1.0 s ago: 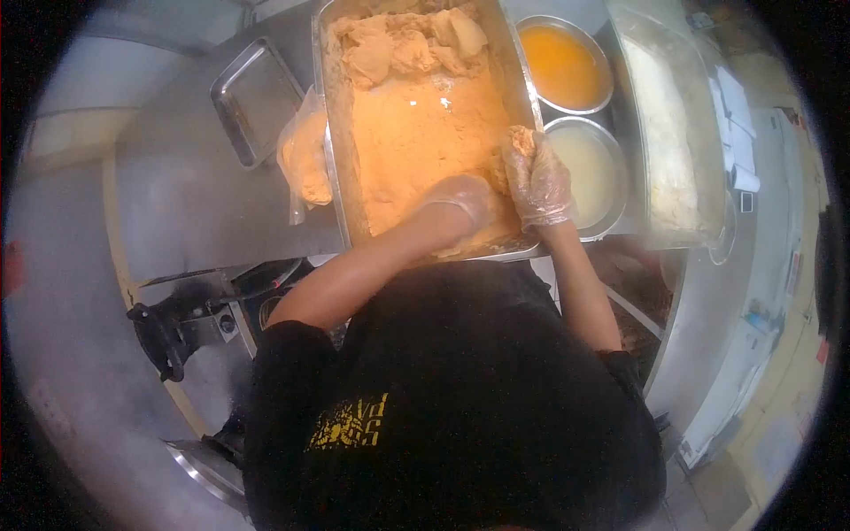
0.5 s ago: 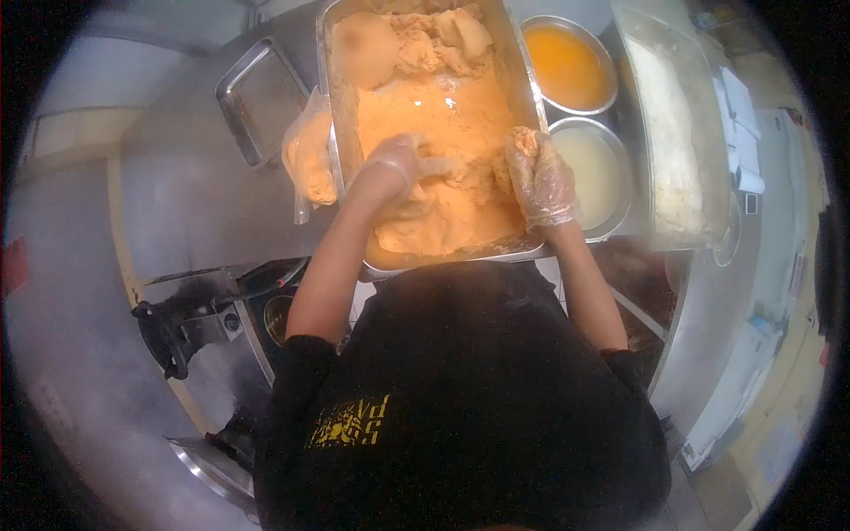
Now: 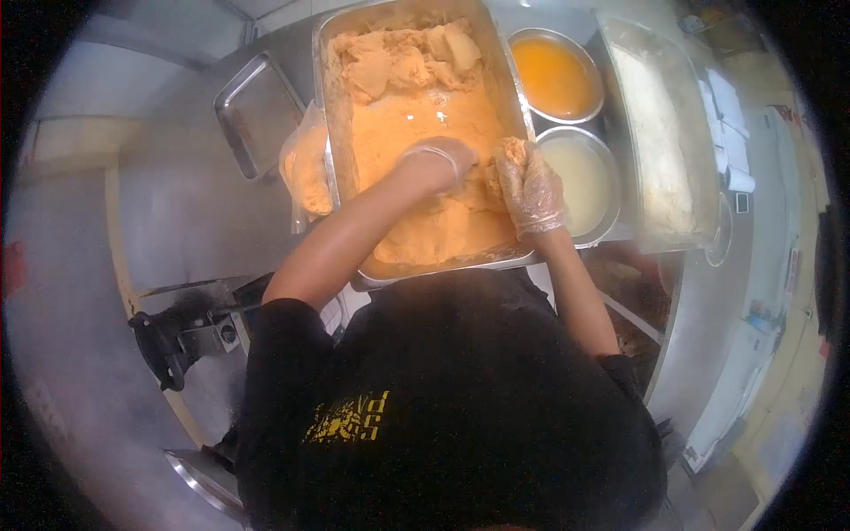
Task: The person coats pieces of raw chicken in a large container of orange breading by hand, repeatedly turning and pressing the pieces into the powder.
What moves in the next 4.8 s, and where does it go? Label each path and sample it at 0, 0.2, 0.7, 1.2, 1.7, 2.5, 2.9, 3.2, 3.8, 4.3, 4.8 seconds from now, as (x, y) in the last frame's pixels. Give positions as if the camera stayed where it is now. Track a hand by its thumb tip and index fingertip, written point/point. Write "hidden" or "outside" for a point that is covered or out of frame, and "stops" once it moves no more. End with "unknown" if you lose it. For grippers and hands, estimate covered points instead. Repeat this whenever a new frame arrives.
breaded chicken piece: (513, 157) (510, 156) (495, 141) (456, 64) (449, 112) stops
breaded chicken piece: (460, 166) (438, 163) (408, 146) (372, 62) hidden hidden hidden hidden hidden hidden hidden
plump breaded chicken piece: hidden hidden hidden hidden hidden (415, 207) (410, 216) (413, 203) (413, 141) (425, 158) (436, 175)
craggy breaded chicken piece: hidden hidden hidden hidden hidden (470, 185) (486, 194) (479, 191) (449, 158) (447, 159) (470, 233)
left hand: (465, 189)/(461, 170) (438, 164)/(432, 154) (420, 118)/(411, 110) (401, 66)/(385, 53) (435, 223)/(392, 174) (418, 199)/(393, 175) (418, 219)/(402, 195) (412, 183)/(406, 162) (423, 146)/(413, 122) (409, 239)/(406, 210) (414, 189)/(387, 164)
right hand: (505, 160)/(517, 144) (505, 161)/(515, 145) (487, 146)/(495, 127) (475, 104)/(453, 70) (504, 218)/(504, 208) (465, 201)/(470, 178) (480, 213)/(485, 200) (476, 186)/(488, 183) (435, 167)/(442, 151) (451, 148)/(454, 143) (455, 245)/(451, 236)

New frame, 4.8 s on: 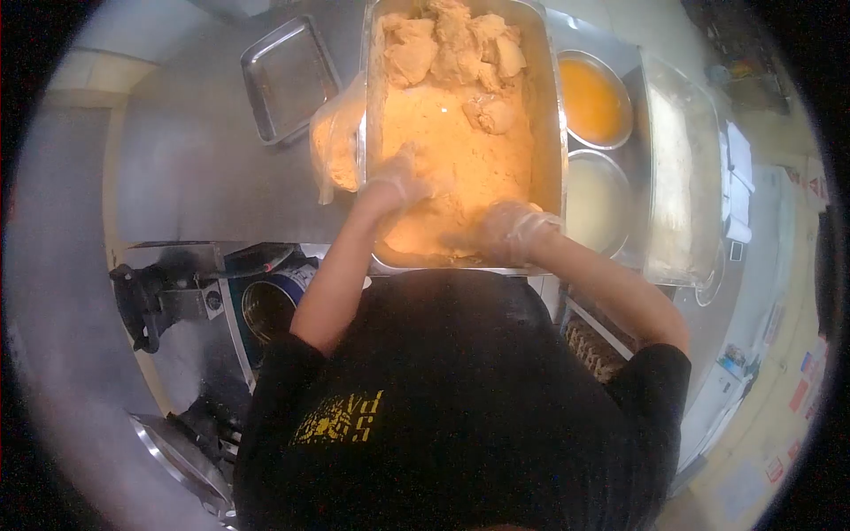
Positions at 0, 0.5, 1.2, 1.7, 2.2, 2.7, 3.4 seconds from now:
plump breaded chicken piece: (466, 172) (472, 189) (478, 179) (422, 92) stops
craggy breaded chicken piece: (486, 235) (509, 177) (512, 168) (521, 85) (485, 85) stops
left hand: (442, 182)/(416, 152) (443, 185)/(430, 156) (506, 188)/(507, 153) (451, 111)/(426, 101) (456, 226)/(458, 184) (441, 191)/(428, 163) (446, 222)/(457, 205)
right hand: (472, 245)/(468, 235) (492, 173)/(500, 165) (503, 173)/(512, 156) (526, 108)/(522, 89) (484, 222)/(483, 194) (489, 190)/(486, 169) (489, 216)/(475, 190)

